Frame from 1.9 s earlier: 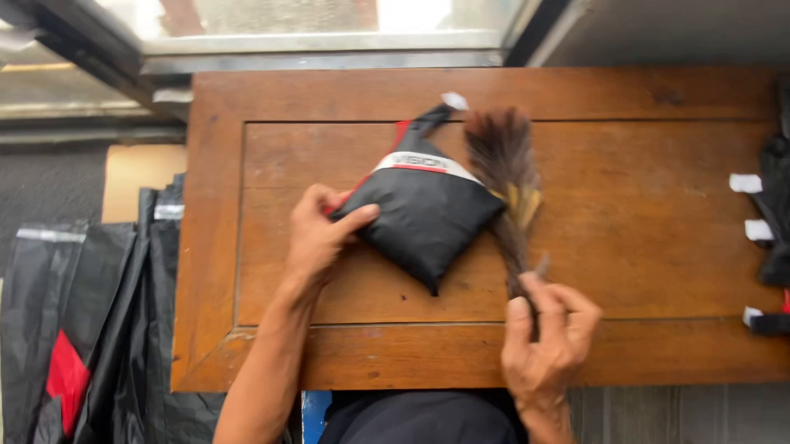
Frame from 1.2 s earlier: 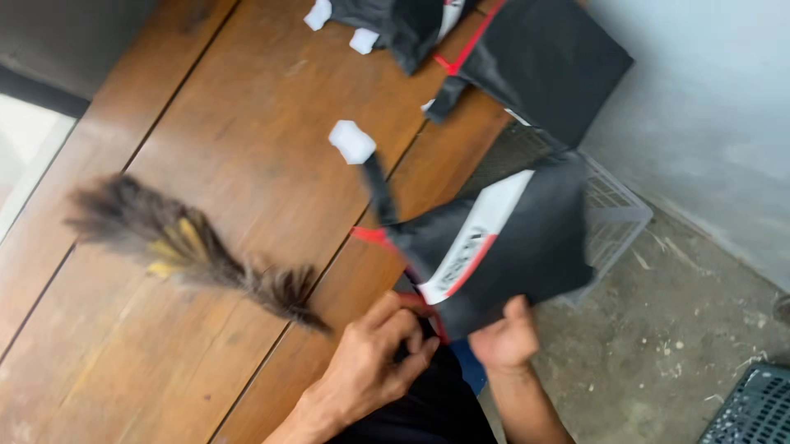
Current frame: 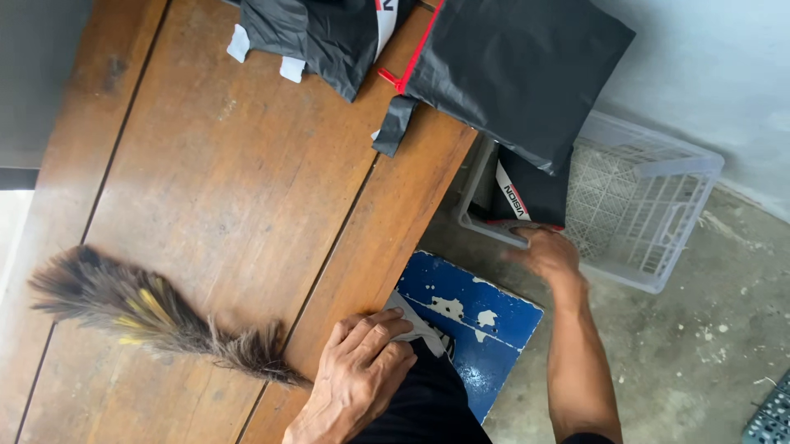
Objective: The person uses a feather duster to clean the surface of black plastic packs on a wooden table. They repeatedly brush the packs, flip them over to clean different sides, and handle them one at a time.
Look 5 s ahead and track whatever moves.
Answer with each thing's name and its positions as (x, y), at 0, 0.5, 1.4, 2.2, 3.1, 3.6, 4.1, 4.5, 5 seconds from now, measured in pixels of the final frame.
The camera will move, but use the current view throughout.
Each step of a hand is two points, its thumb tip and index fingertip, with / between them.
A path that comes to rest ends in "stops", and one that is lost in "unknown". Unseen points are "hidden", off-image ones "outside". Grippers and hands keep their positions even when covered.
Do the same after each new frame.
brown and yellow feather duster: (158, 316) (158, 316) (158, 316) (158, 316) outside hidden hidden hidden hidden
filled black VISION pouch: (531, 195) (514, 189) (499, 202) hidden hidden hidden hidden hidden hidden
flat black pouch with red zipper: (518, 68) (518, 68) (518, 68) (252, 39) hidden hidden hidden hidden hidden
left hand: (417, 352)/(408, 350) (421, 340)/(411, 340) (416, 353)/(404, 354) outside outside outside outside outside outside
right hand: (494, 254)/(514, 230) (493, 204)/(553, 180) (567, 166)/(535, 157) (152, 126)/(113, 68) outside unknown

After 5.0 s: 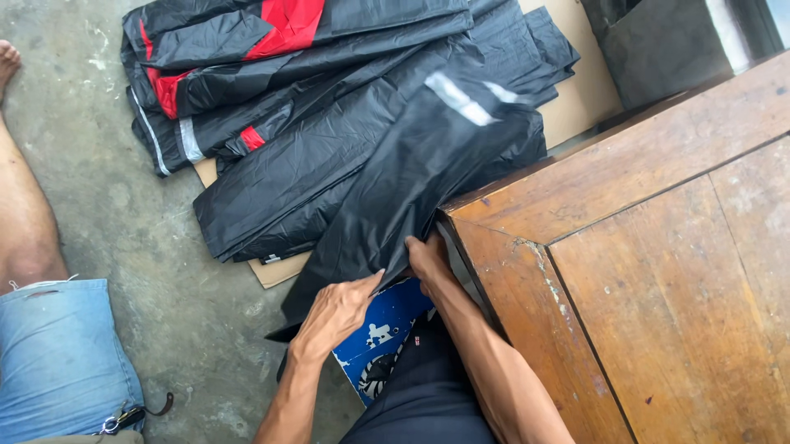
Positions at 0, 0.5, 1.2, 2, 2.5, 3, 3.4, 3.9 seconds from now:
folded black rain pants with reflective stripe: (395, 197) (527, 159) outside outside outside outside outside outside
left hand: (365, 296)/(385, 272) (352, 275)/(412, 239) (652, 384)/(690, 404) outside outside outside outside outside
right hand: (405, 233)/(422, 231) (471, 205)/(457, 191) outside outside outside outside outside outside

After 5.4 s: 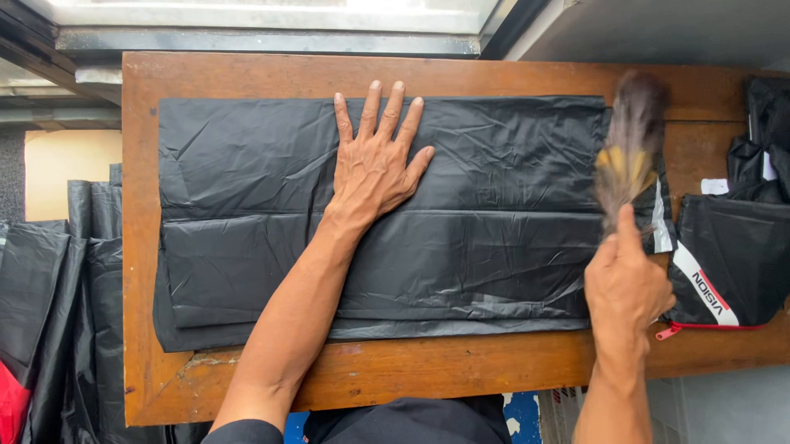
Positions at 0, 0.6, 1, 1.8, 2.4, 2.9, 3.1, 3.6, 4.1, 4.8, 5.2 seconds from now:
brown and yellow feather duster: (627, 166) (625, 169) (563, 179) (261, 251) (221, 276) (305, 331) (361, 194) (430, 172) (497, 172) (423, 226) (651, 185)
folded black rain pants with reflective stripe: (407, 216) (407, 216) (407, 216) (407, 216) (407, 216) (407, 216) (345, 237) (387, 215) (427, 221) (411, 219) (411, 219)
left hand: (433, 150)/(421, 99) (435, 147)/(422, 95) (426, 138)/(423, 94) (24, 145)/(81, 101) (49, 146)/(111, 118) (142, 155)/(152, 133) (173, 155)/(152, 134) (189, 148)/(160, 132) (395, 198)/(376, 146) (384, 225)/(374, 190) (420, 211)/(389, 163)
right hand: (614, 238)/(627, 206) (615, 237)/(624, 214) (562, 254)/(567, 228) (348, 301)/(313, 275) (288, 365)/(260, 323) (384, 387)/(361, 356) (379, 300)/(388, 253) (462, 254)/(449, 211) (514, 272)/(517, 235) (474, 307)/(472, 282) (648, 287)/(658, 258)

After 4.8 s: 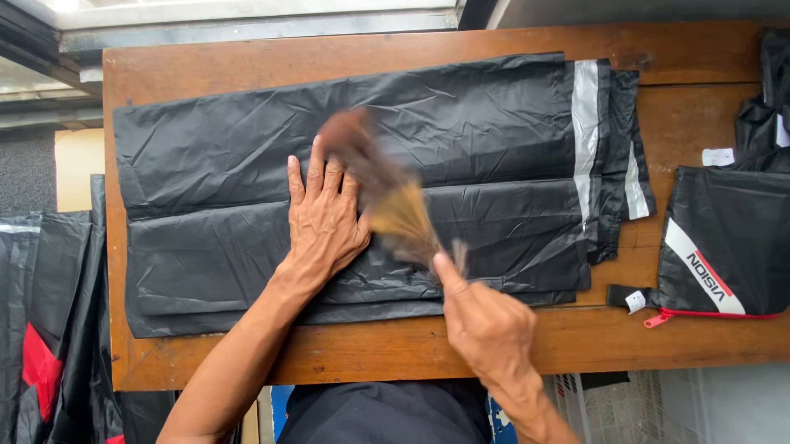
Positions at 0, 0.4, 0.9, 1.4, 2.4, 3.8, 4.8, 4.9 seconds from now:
brown and yellow feather duster: (395, 207) (629, 160) (439, 198) (566, 128) (440, 379) (424, 279) (484, 186) (475, 186)
folded black rain pants with reflective stripe: (370, 195) (370, 195) (370, 195) (370, 195) (361, 201) (336, 209) (357, 219) (336, 225)
left hand: (363, 208)/(352, 174) (392, 193)/(360, 146) (420, 205)/(416, 169) (471, 204)/(453, 127) (342, 257)/(378, 242) (365, 257)/(367, 265) (442, 213)/(437, 156) (411, 223)/(407, 164)
right hand: (447, 287)/(442, 261) (625, 266)/(638, 237) (467, 283)/(464, 245) (559, 228)/(563, 191) (523, 422)/(502, 387) (451, 329)/(445, 296) (510, 277)/(515, 243) (502, 276)/(504, 243)

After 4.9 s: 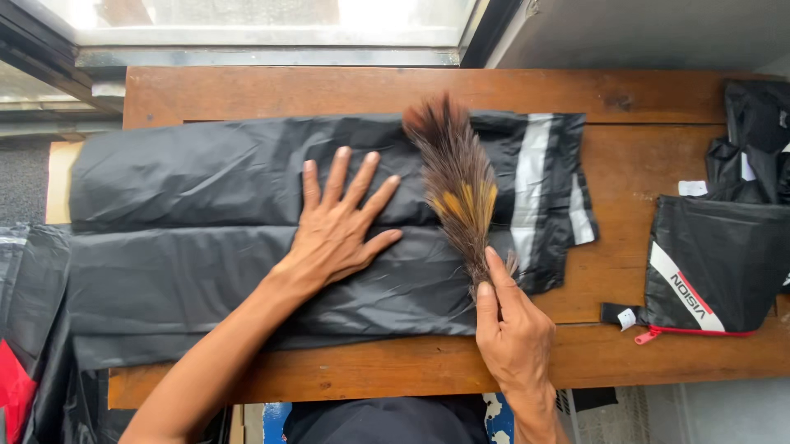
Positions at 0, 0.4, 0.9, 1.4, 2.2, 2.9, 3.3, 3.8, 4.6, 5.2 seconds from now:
brown and yellow feather duster: (462, 200) (427, 205) (451, 186) (442, 181) (566, 187) (630, 201) (449, 160) (592, 143) (498, 128) (418, 216)
folded black rain pants with reflective stripe: (327, 232) (387, 195) stops
left hand: (400, 235)/(397, 178) (423, 226)/(430, 185) (459, 232)/(452, 184) (443, 157)/(420, 99) (436, 166)/(416, 107) (459, 146)/(431, 89) (406, 131)/(382, 79) (384, 146)/(352, 96) (383, 147)/(351, 99) (376, 141)/(344, 97)
right hand: (488, 287)/(489, 254) (460, 286)/(456, 255) (482, 258)/(480, 228) (451, 259)/(452, 228) (563, 251)/(561, 236) (625, 275)/(631, 250) (464, 248)/(466, 214) (584, 209)/(586, 183) (511, 212)/(509, 184) (452, 295)/(444, 269)

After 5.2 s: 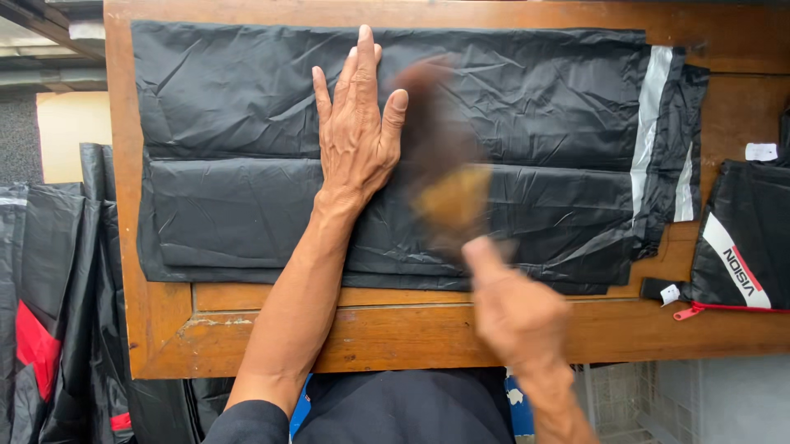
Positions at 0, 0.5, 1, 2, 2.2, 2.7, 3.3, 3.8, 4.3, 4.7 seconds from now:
brown and yellow feather duster: (447, 185) (430, 215) (438, 175) (198, 253) (242, 141) (293, 123) (229, 217) (296, 98) (514, 82) (555, 96)
left hand: (402, 96)/(363, 38) (371, 88)/(337, 29) (396, 96)/(351, 35) (482, 281)/(494, 224) (474, 281)/(486, 225) (476, 284)/(486, 232) (482, 265)/(487, 210) (466, 270)/(478, 229) (480, 225)/(468, 218) (435, 137)/(429, 87)
right hand: (484, 274)/(476, 245) (475, 299)/(463, 267) (483, 251)/(470, 222) (294, 234)/(255, 234) (331, 143)/(292, 128) (375, 167)/(346, 147) (314, 207)/(277, 193) (383, 151)/(358, 127) (542, 180)/(545, 138) (576, 185)/(572, 150)

